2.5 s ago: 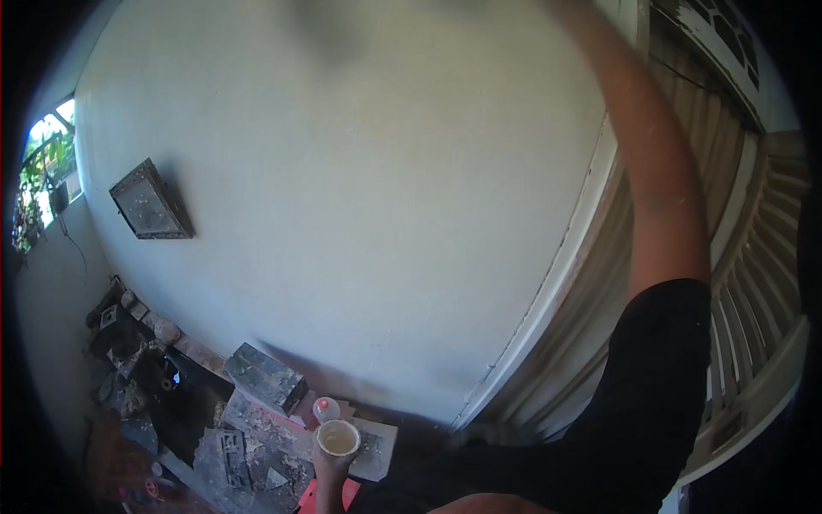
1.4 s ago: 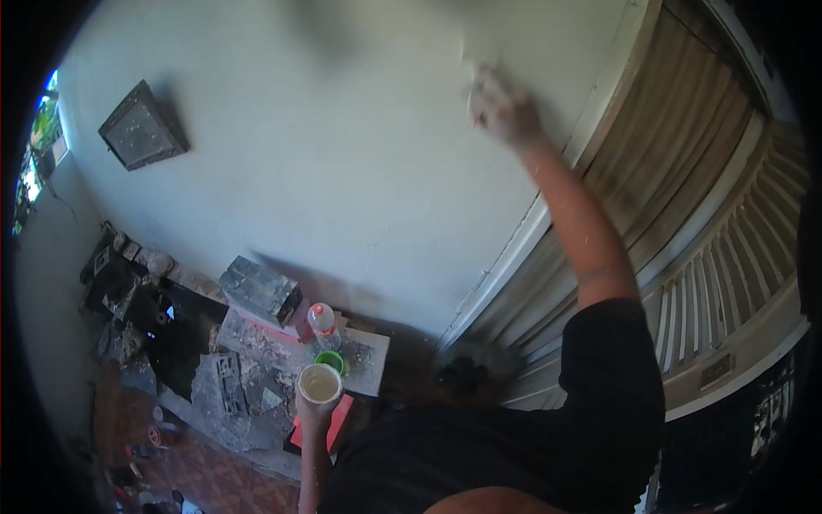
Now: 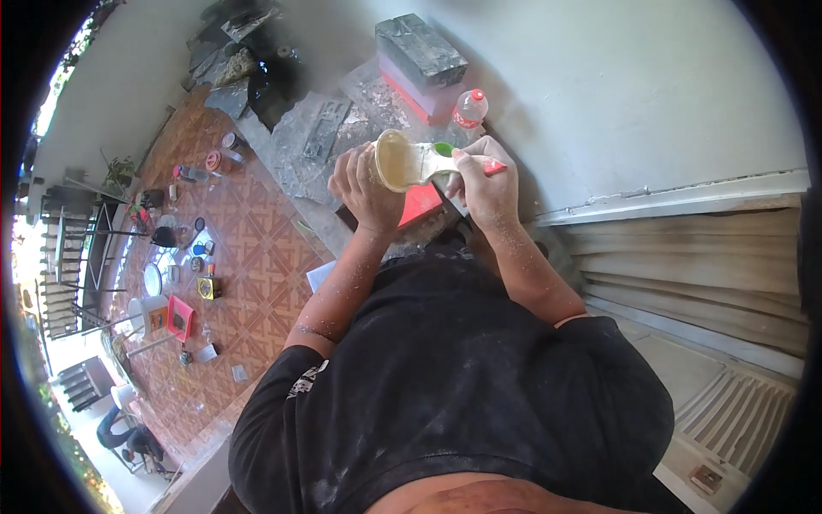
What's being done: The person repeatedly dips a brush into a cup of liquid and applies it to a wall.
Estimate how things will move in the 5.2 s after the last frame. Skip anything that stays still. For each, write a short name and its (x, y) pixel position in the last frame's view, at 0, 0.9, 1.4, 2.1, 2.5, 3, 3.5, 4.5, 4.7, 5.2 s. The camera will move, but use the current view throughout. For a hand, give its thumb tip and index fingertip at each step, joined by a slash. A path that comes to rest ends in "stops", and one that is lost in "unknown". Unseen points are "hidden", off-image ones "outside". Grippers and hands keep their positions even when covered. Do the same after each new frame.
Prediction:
white plastic paint cup: (389, 162) (410, 172) (437, 144) (502, 105) (525, 107) (523, 123) (526, 122) (520, 118) (514, 120) (505, 134)
paintbrush with red-tipped handle: (441, 162) (449, 158) (483, 136) hidden hidden hidden hidden hidden hidden hidden
left hand: (400, 163)/(370, 147) (432, 191)/(417, 150) (459, 164)/(437, 122) (515, 129)/(502, 87) (539, 131)/(529, 94) (534, 146)/(525, 110) (538, 147)/(527, 109) (531, 143)/(521, 104) (526, 144)/(516, 104) (519, 160)/(506, 115)
right hand: (455, 153)/(460, 161) (489, 127)/(468, 139) (523, 139)/(516, 140) unknown

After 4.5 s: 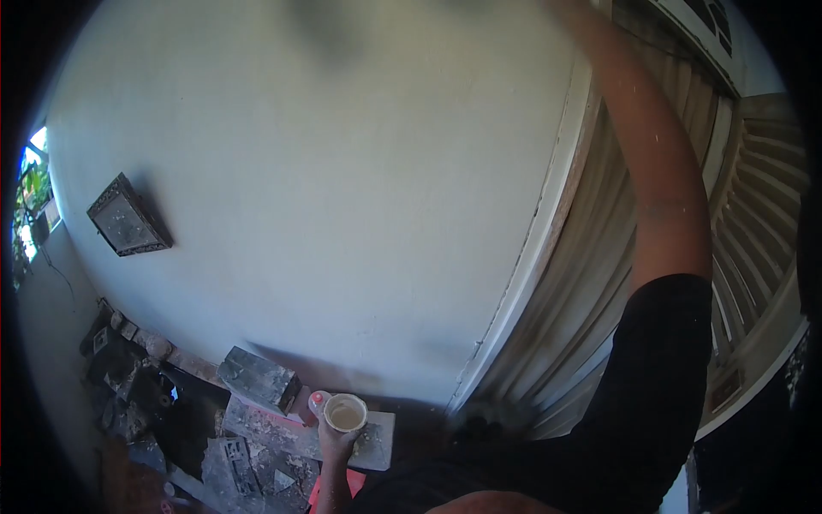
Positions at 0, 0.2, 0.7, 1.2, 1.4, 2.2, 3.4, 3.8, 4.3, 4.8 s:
white plastic paint cup: (344, 415) (342, 420) (344, 436) (333, 464) (336, 465) (343, 469) (338, 480) (345, 466) (339, 479) (340, 469)
paintbrush with red-tipped handle: hidden (476, 66) (455, 141) (436, 210) (432, 208) (426, 244) (441, 333) (416, 317) (394, 302) (402, 277)
left hand: (364, 425)/(337, 404) (362, 429)/(334, 407) (365, 444)/(334, 422) (355, 472)/(322, 451) (356, 474)/(325, 452) (364, 479)/(331, 455) (358, 485)/(331, 465) (367, 476)/(339, 453) (361, 489)/(331, 465) (362, 479)/(330, 456)
right hand: outside (475, 105)/(479, 91) (457, 52)/(454, 42) (443, 248)/(441, 247) (426, 221)/(441, 207) (432, 289)/(434, 281) (422, 360)/(416, 349) (384, 129)/(370, 143) (395, 316)/(382, 329) (425, 142)/(412, 165)

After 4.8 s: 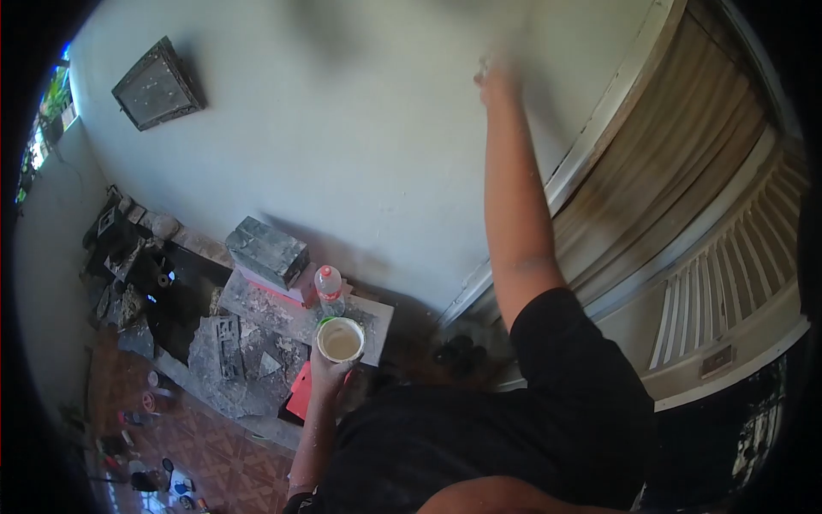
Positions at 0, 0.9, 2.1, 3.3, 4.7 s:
white plastic paint cup: (340, 342) (346, 329) (331, 336) (312, 356) (306, 368)
paintbrush with red-tipped handle: (446, 154) (483, 96) (379, 151) (315, 314) (335, 366)
left hand: (362, 355)/(333, 327) (368, 341)/(341, 315) (352, 347)/(322, 322) (334, 362)/(297, 343) (329, 367)/(292, 358)
right hand: (504, 33)/(486, 49) (480, 111)/(466, 125) (388, 140)/(390, 131) (358, 298)/(347, 303) (338, 368)/(343, 361)

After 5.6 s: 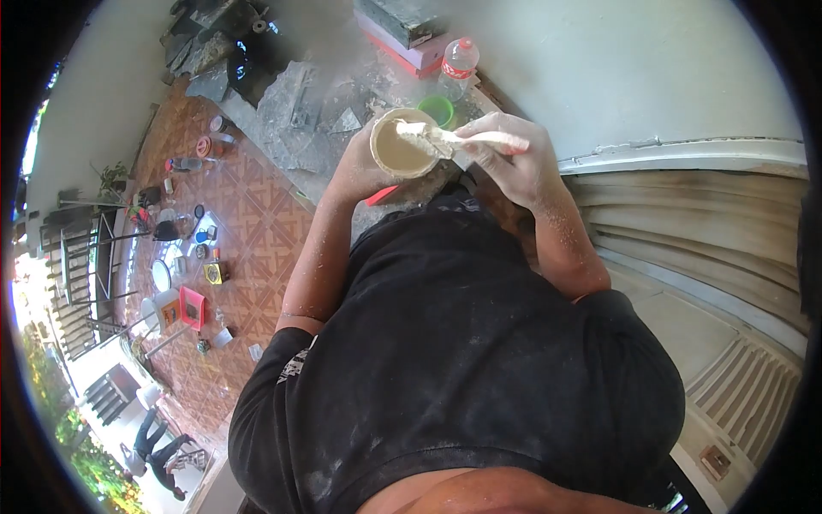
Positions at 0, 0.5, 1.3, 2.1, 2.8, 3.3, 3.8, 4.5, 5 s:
white plastic paint cup: (403, 144) (406, 145) (411, 132) (404, 96) hidden hidden hidden hidden outside
paintbrush with red-tipped handle: (450, 139) (436, 138) (455, 130) (457, 101) hidden hidden hidden hidden hidden
left hand: (424, 171)/(414, 117) (428, 162)/(409, 116) (427, 147)/(399, 105) (435, 110)/(396, 80) unknown
right hand: (464, 145)/(461, 134) (438, 137)/(436, 130) (452, 124)/(470, 134) (496, 101)/(501, 112) unknown

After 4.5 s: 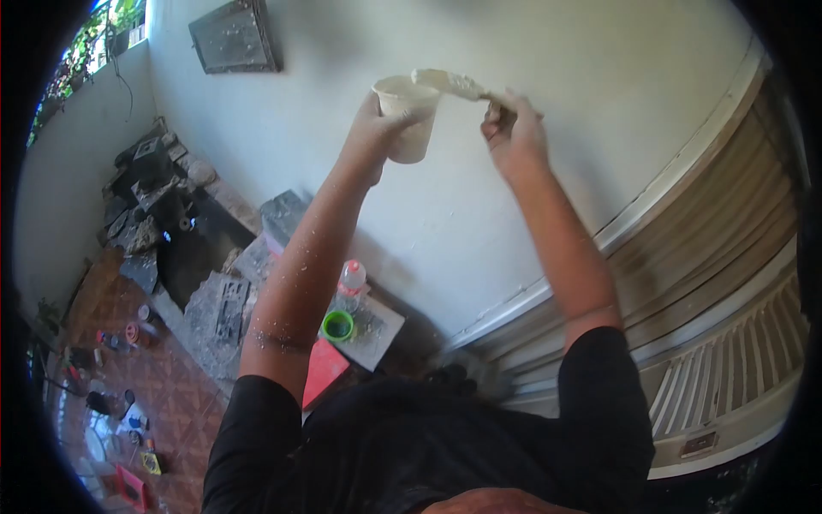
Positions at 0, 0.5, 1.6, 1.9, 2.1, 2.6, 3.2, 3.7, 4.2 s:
white plastic paint cup: (406, 117) (419, 159) (297, 325) (294, 324) (293, 322) (281, 313) (286, 315) (294, 324) (293, 334)
paintbrush with red-tipped handle: (469, 90) hidden hidden hidden hidden hidden hidden outside hidden
left hand: (423, 107)/(411, 90) (440, 159)/(425, 135) (317, 340)/(293, 312) (315, 335)/(289, 310) (313, 328)/(290, 308) (300, 319)/(280, 303) (309, 325)/(281, 304) (319, 334)/(287, 312) (318, 341)/(283, 322)
right hand: (509, 88)/(502, 93) outside outside outside unknown

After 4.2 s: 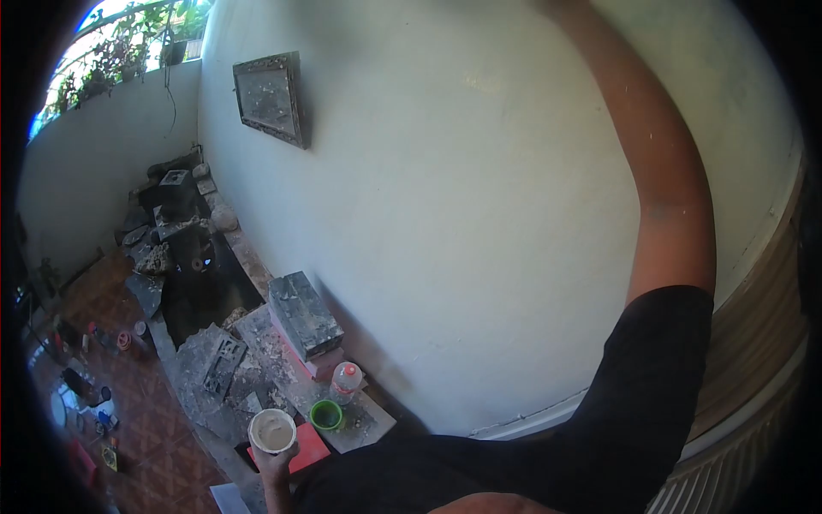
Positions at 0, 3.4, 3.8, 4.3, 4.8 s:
white plastic paint cup: (272, 433) (251, 450) (261, 427) (270, 439) (245, 454)
paintbrush with red-tipped handle: hidden hidden (600, 59) (546, 91) (486, 132)
left hand: (295, 447)/(265, 418) (272, 458)/(246, 431) (279, 444)/(261, 416) (288, 455)/(267, 423) (263, 466)/(240, 440)
right hand: outside (529, 128)/(534, 130) (554, 94)/(570, 84) (489, 164)/(497, 163) (496, 109)/(505, 101)

